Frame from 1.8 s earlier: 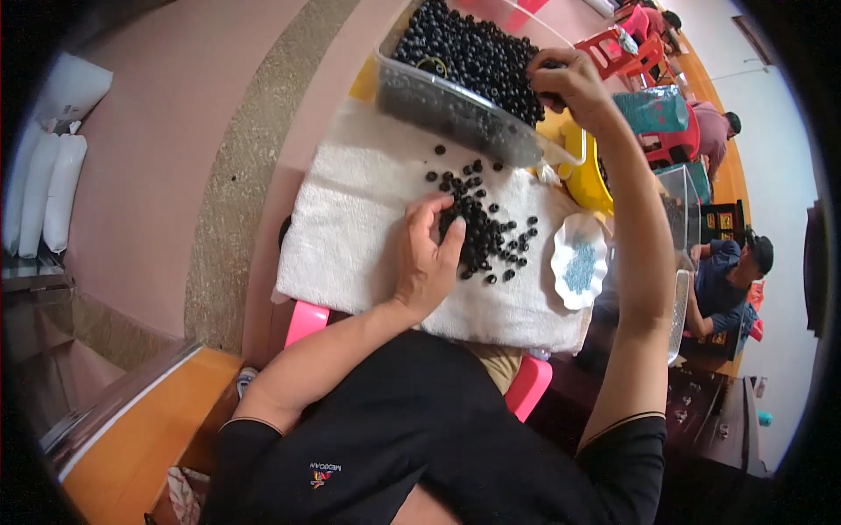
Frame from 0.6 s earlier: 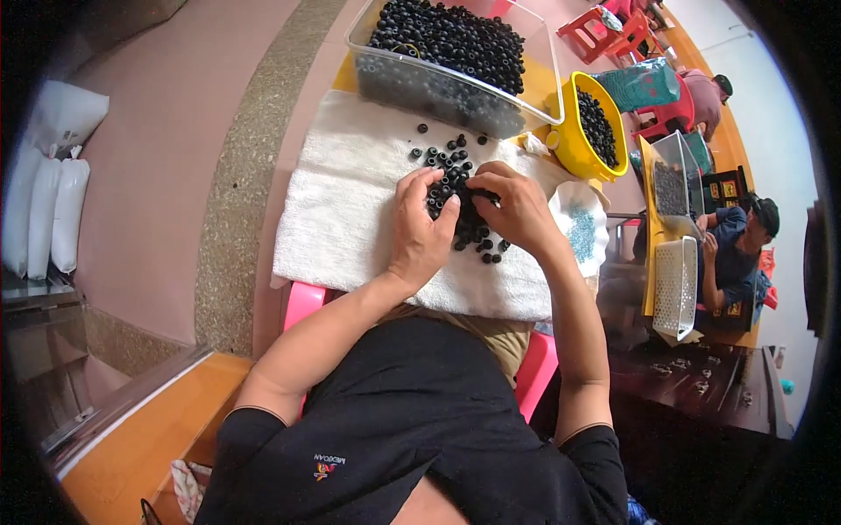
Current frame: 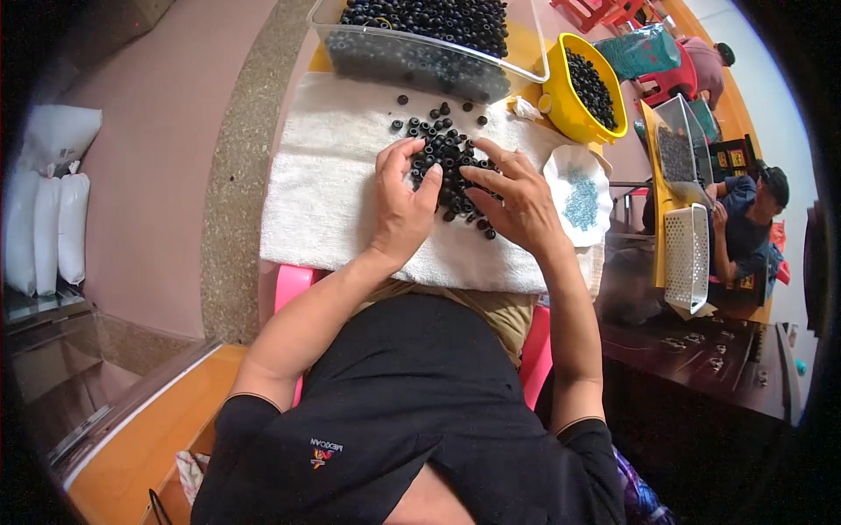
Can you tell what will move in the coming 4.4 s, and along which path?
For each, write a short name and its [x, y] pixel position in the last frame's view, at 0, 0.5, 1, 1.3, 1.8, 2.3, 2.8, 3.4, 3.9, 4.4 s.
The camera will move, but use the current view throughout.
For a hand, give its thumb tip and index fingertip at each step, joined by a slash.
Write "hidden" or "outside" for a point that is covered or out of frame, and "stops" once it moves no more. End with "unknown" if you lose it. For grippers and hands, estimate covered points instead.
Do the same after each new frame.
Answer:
right hand: [476, 197]/[467, 172] [486, 233]/[496, 214] [502, 181]/[501, 162] [494, 131]/[478, 114] [488, 128]/[471, 113] [491, 130]/[475, 119] [469, 122]/[447, 109] [458, 108]/[449, 104] [464, 110]/[458, 106] [458, 110]/[460, 116]

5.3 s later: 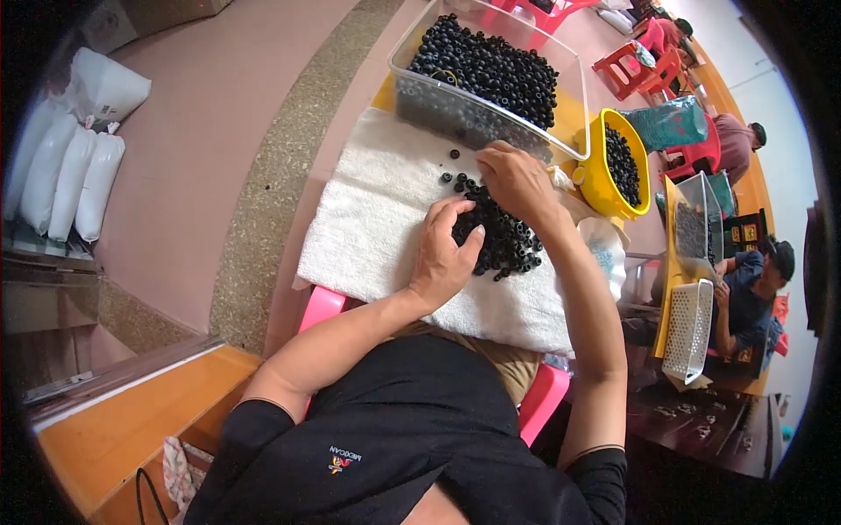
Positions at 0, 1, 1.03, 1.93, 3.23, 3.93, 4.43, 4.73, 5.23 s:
pinch of tiny light-blue beads: hidden hidden hidden hidden hidden [592, 260] [579, 278] [524, 304] [520, 306]
left hand: [478, 231]/[469, 208] [498, 245]/[497, 234] [500, 249]/[500, 238] [515, 300]/[515, 288] [514, 304]/[513, 301] stops
right hand: [486, 166]/[481, 160] [499, 255]/[507, 241] [501, 259]/[508, 244] [509, 308]/[521, 304] [584, 274]/[581, 269] [595, 265]/[594, 259] [577, 281]/[577, 276] [527, 308]/[527, 307] [523, 311]/[523, 307]

